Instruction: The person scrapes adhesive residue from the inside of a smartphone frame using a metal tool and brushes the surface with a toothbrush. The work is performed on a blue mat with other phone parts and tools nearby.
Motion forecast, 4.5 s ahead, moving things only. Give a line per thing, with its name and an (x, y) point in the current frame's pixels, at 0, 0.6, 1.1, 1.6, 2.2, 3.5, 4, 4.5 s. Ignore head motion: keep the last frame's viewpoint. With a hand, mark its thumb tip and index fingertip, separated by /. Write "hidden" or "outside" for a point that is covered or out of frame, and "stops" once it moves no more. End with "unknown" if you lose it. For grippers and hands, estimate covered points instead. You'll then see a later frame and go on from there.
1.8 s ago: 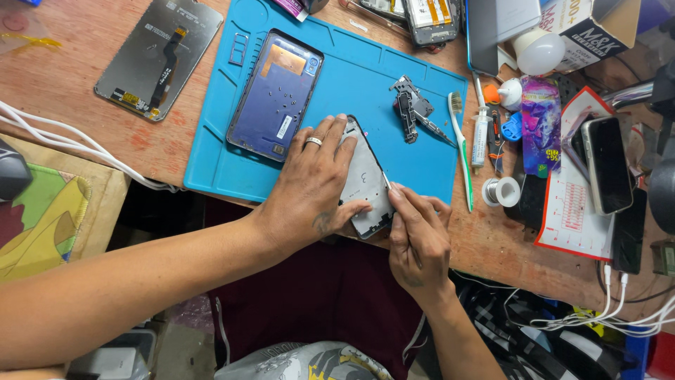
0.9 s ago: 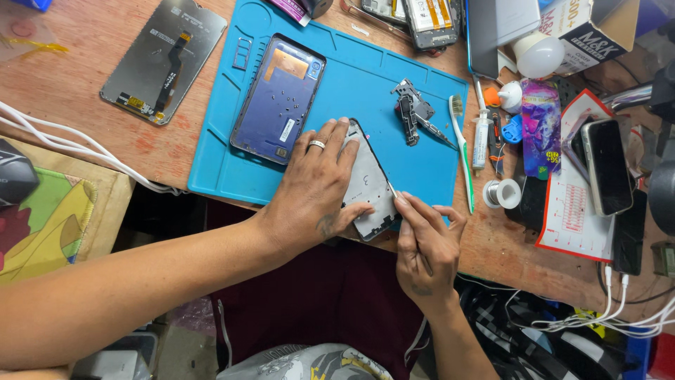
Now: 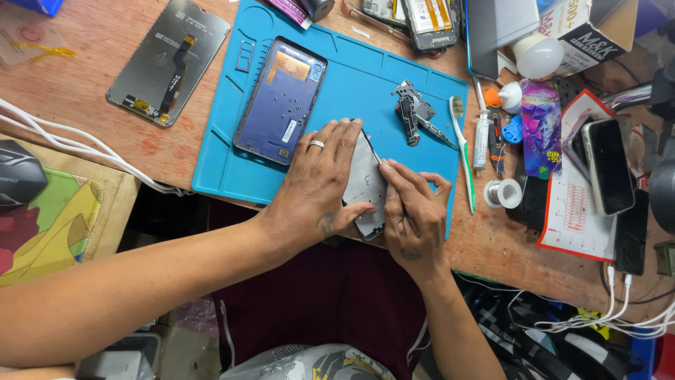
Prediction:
smartphone frame with silver plate and black rim: (364, 182) (360, 182) (359, 180) (361, 180) (365, 182) (372, 193) stops
metal tweezers: (383, 168) (377, 158) (372, 146) (376, 145) (400, 157) (405, 192) (396, 172) (397, 170)
left hand: (374, 214)/(354, 123) (373, 215)/(354, 125) (372, 212)/(354, 127) (373, 211)/(350, 122) (375, 215)/(353, 125) (375, 224)/(361, 149) stops
right hand: (394, 189)/(386, 168) (389, 177)/(379, 155) (381, 164)/(371, 143) (384, 162)/(375, 142) (398, 153)/(386, 136) (396, 182)/(395, 155) (396, 177)/(391, 152) (398, 174)/(392, 150)

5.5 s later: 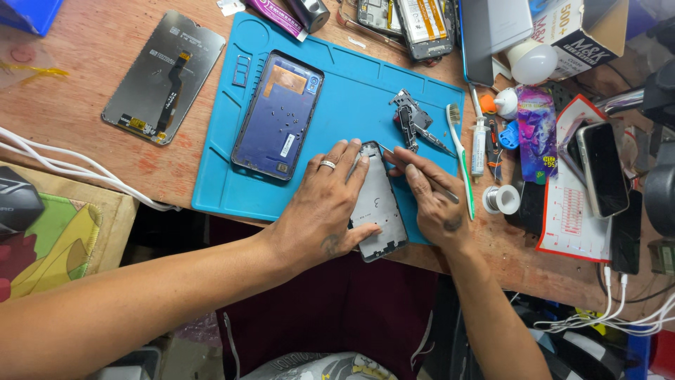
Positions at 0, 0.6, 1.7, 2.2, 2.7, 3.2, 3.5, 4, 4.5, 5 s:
smartphone frame with silver plate and black rim: (374, 202) (375, 203) (374, 203) (376, 204) (374, 206) (373, 205) (373, 205) (376, 208) (414, 214) (417, 211)
metal tweezers: (421, 175) (421, 176) (419, 172) (444, 157) (415, 150) (409, 151) (414, 155) (425, 230) (465, 198) (425, 243)
left hand: (376, 235)/(359, 160) (378, 236)/(360, 159) (377, 238)/(359, 161) (377, 239)/(362, 162) (374, 239)/(367, 169) (375, 240)/(363, 168) (372, 222)/(353, 159) (346, 202)/(351, 159) (366, 246)/(369, 190) (367, 250)/(370, 185)
right hand: (411, 167)/(398, 149) (410, 171)/(398, 151) (405, 170)/(394, 150) (426, 154)/(414, 138) (382, 150)/(390, 134) (381, 144)/(383, 134) (388, 145)/(390, 129) (366, 269)/(412, 218) (454, 246)/(447, 204) (428, 259)/(421, 229)

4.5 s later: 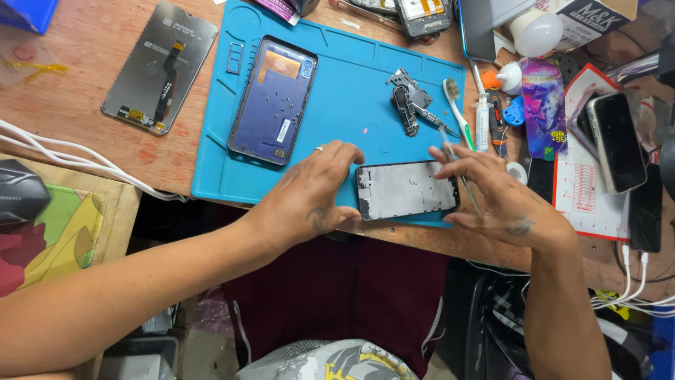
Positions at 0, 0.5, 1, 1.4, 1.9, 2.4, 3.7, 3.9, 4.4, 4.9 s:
metal tweezers: (460, 171) (420, 217) (421, 229) (419, 228) (419, 227) (414, 237) (397, 263) (393, 260) (390, 260) (395, 265)
left hand: (359, 222)/(359, 165) (361, 226)/(361, 160) (360, 215)/(361, 163) (360, 213)/(360, 164) (360, 212)/(360, 164) (358, 210)/(356, 167) (359, 197)/(355, 174) (360, 197)/(355, 175) (359, 196)/(355, 174) (357, 193)/(355, 175)
right hand: (451, 221)/(442, 178) (423, 233)/(415, 204) (410, 234)/(412, 224) (410, 233)/(418, 230) (407, 233)/(415, 229) (401, 236)/(410, 237) (383, 252)/(397, 257) stops

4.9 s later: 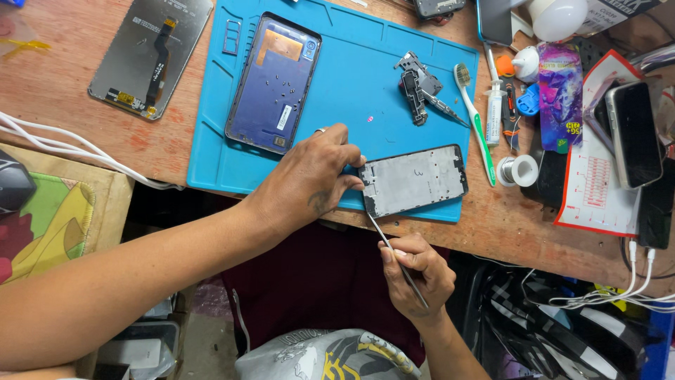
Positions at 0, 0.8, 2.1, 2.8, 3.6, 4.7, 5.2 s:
metal tweezers: (399, 262) (398, 261) (396, 254) (434, 269) (432, 258) (400, 252) (393, 252)
left hand: (361, 186)/(359, 167) (362, 186)/(359, 167) (359, 182)/(357, 168) (388, 245)/(378, 236) (374, 149)/(336, 160) (360, 223)/(350, 163) (361, 176)/(349, 167)
right hand: (384, 248)/(400, 257) (383, 243)/(399, 259) (382, 241)/(398, 254) (423, 262)/(430, 259) (424, 253)/(431, 244) (389, 239)/(400, 249) (382, 237)/(397, 253)

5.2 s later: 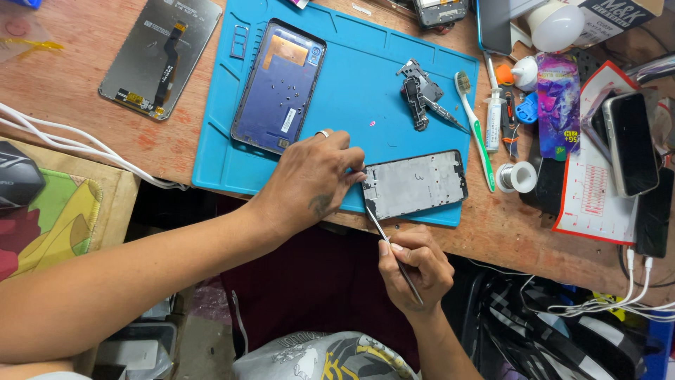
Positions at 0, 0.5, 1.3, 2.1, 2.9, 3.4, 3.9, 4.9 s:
metal tweezers: (394, 255) (393, 261) (388, 249) (374, 231) (377, 228) (373, 223) (373, 223) (380, 236)
left hand: (364, 180)/(352, 171) (365, 177)/(352, 173) (362, 174)/(352, 170) (361, 172)/(350, 170) (354, 174)/(352, 169) (363, 226)/(349, 168) stops
right hand: (384, 240)/(398, 256) (382, 245)/(397, 261) (375, 235)/(389, 248) (360, 226)/(373, 236) (365, 221)/(379, 234) (362, 211)/(376, 227) (364, 210)/(376, 229) (368, 219)/(381, 239)

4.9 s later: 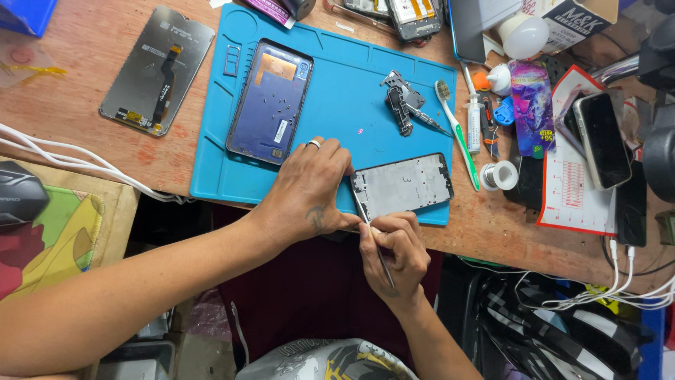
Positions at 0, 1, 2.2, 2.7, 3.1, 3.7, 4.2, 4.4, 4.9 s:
metal tweezers: (373, 237) (373, 235) (370, 223) (383, 220) (404, 198) (399, 190) (398, 190) (399, 194) (397, 199)
right hand: (361, 222)/(374, 241) (358, 221)/(372, 233) (357, 212)/(370, 224) (368, 213)/(379, 213) (384, 191)/(389, 187) (382, 189)/(385, 185) (380, 188)/(386, 185) (378, 189)/(385, 188) (379, 196)/(386, 195)

